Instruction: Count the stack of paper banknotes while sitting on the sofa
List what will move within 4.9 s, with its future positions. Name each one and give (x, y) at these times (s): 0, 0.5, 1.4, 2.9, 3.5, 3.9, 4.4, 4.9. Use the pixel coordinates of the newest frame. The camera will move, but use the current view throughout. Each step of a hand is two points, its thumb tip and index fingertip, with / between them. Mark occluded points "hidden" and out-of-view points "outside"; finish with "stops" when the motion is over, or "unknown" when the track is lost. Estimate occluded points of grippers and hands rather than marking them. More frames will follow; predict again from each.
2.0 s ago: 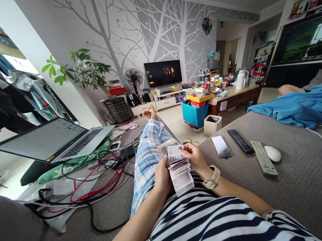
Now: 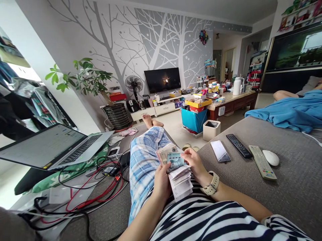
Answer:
right hand: (180, 153)/(185, 155) (181, 154)/(184, 158) (182, 154)/(184, 161) (181, 154)/(183, 158) (182, 154)/(184, 161) stops

